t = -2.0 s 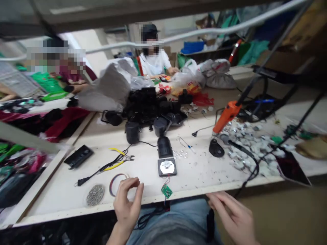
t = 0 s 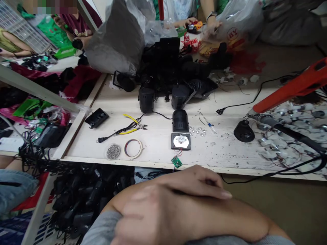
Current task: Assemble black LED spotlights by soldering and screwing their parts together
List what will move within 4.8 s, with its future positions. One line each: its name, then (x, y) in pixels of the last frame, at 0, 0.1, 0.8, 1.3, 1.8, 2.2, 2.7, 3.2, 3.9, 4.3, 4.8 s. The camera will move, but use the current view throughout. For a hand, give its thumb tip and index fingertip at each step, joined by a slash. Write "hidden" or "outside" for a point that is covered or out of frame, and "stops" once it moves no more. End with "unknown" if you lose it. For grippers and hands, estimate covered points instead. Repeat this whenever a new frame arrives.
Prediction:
round white LED board with green driver and black cord: (181, 142) (181, 142) (179, 142) (176, 145) (174, 145) (175, 145) (177, 146) (178, 144) (180, 148) (178, 148) (184, 149)
black rectangular base plate: (181, 142) (181, 142) (177, 143) (173, 144) (172, 144) (175, 144) (174, 145) (174, 145) (179, 148) (177, 148) (189, 151)
left hand: (230, 200)/(221, 199) (194, 165)/(188, 169) (176, 159)/(175, 161) (178, 161)/(176, 163) (176, 159)/(176, 159) (177, 160)/(178, 159) (179, 162)/(177, 161) (176, 162)/(173, 162) (162, 176)/(162, 183) (148, 147)/(146, 153) (180, 150)/(180, 140)
right hand: (140, 191)/(144, 204) (166, 162)/(161, 168) (182, 142)/(181, 141) (180, 144)/(180, 145) (181, 143)/(179, 144) (181, 143)/(179, 144) (180, 146)/(180, 145) (182, 143)/(180, 141) (184, 147)/(183, 146) (181, 148)/(182, 146) (182, 160)/(188, 137)

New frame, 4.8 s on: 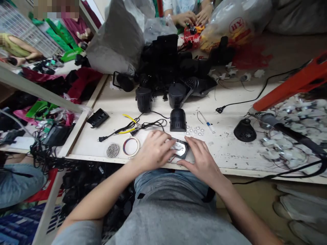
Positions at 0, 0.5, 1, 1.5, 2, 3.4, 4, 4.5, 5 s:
round white LED board with green driver and black cord: (179, 148) (180, 148) (171, 137) (167, 139) (166, 141) (183, 145) (179, 144) (181, 144) (183, 145)
black rectangular base plate: (180, 150) (184, 150) (179, 147) (175, 146) (172, 145) (181, 145) stops
orange electric screwdriver: (292, 87) (292, 87) (292, 87) (292, 87) (292, 87) (304, 73) (244, 86) (242, 101) (231, 122)
left hand: (174, 149)/(175, 140) (183, 149)/(181, 144) (170, 132)/(171, 130) (166, 137)/(171, 132) (163, 138)/(169, 136) (188, 146)/(191, 134) unknown
right hand: (177, 159)/(183, 136) (181, 155)/(183, 137) (181, 153)/(181, 137) (179, 149)/(177, 136) (175, 149)/(175, 139) (258, 92)/outside (229, 92)/(247, 85) (222, 110)/(229, 97) (282, 131)/(200, 112)

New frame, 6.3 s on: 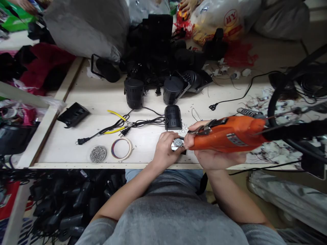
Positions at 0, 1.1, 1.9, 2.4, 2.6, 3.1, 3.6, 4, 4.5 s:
orange electric screwdriver: (227, 135) (194, 128) (193, 128) (191, 125) (187, 122) (174, 111) (192, 112) (236, 122) (216, 116)
left hand: (183, 146)/(181, 138) (178, 147)/(176, 138) (178, 147)/(175, 140) (179, 146)/(175, 138) (180, 146)/(175, 137) (182, 145)/(174, 136) (182, 145)/(176, 137) stops
right hand: (244, 146)/(197, 131) (216, 137)/(177, 126) (214, 137)/(177, 128) (214, 134)/(176, 124) (210, 127)/(169, 124) (198, 106)/(156, 115) (237, 110)/(167, 119) (272, 133)/(192, 122) (249, 119)/(179, 124)

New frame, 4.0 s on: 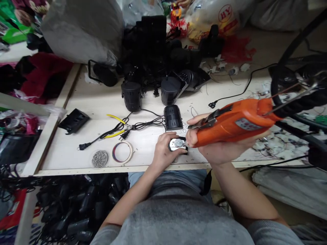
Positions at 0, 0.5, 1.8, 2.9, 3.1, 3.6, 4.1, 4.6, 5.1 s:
round white LED board with green driver and black cord: (177, 144) (176, 144) (157, 137) (157, 143) (162, 143) (190, 134) (131, 207) hidden outside
left hand: (187, 150)/(178, 137) (186, 148)/(178, 138) (155, 136)/(157, 127) (155, 143)/(155, 136) (159, 143)/(159, 137) (148, 127)/(150, 121) unknown
right hand: (271, 132)/(189, 123) (247, 117)/(178, 125) (276, 158)/(195, 136) (224, 114)/(244, 90) (187, 140)/(199, 118) (179, 139)/(188, 126) unknown

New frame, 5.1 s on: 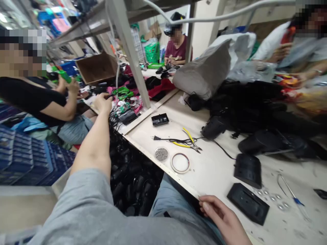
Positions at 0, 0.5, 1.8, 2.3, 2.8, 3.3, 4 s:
black half-shell housing: (248, 170) (248, 170) (253, 169) (250, 166) (250, 167) (235, 143) (181, 119)

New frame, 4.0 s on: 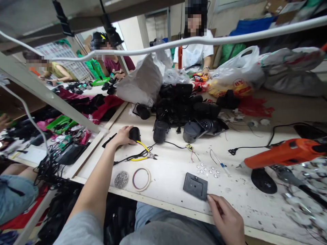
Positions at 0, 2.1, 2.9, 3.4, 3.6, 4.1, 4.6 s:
black spotlight with bracket and cord: (181, 91) (127, 81) (152, 174) (173, 193) (177, 189) (167, 174) (167, 181)
left hand: (137, 141)/(135, 125) (123, 64)/(126, 68) (141, 162)/(164, 169) (174, 193)/(174, 178) (179, 189)/(177, 176) (162, 165)/(168, 167) (159, 172)/(165, 176)
right hand: (209, 199)/(206, 199) (209, 202)/(202, 197) (201, 204)/(209, 182) (197, 197)/(200, 177) (199, 197)/(201, 177) (186, 196)/(183, 183) (183, 194)/(176, 187)

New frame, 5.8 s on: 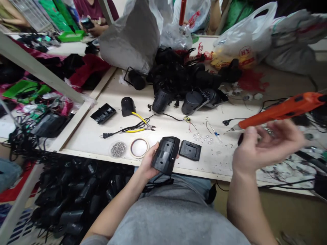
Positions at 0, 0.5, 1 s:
orange electric screwdriver: (281, 110) (274, 130) (257, 181)
black spotlight with bracket and cord: (166, 155) (169, 155) (174, 158)
left hand: (160, 141)/(172, 148) (163, 144)/(175, 151) (171, 146)/(179, 152)

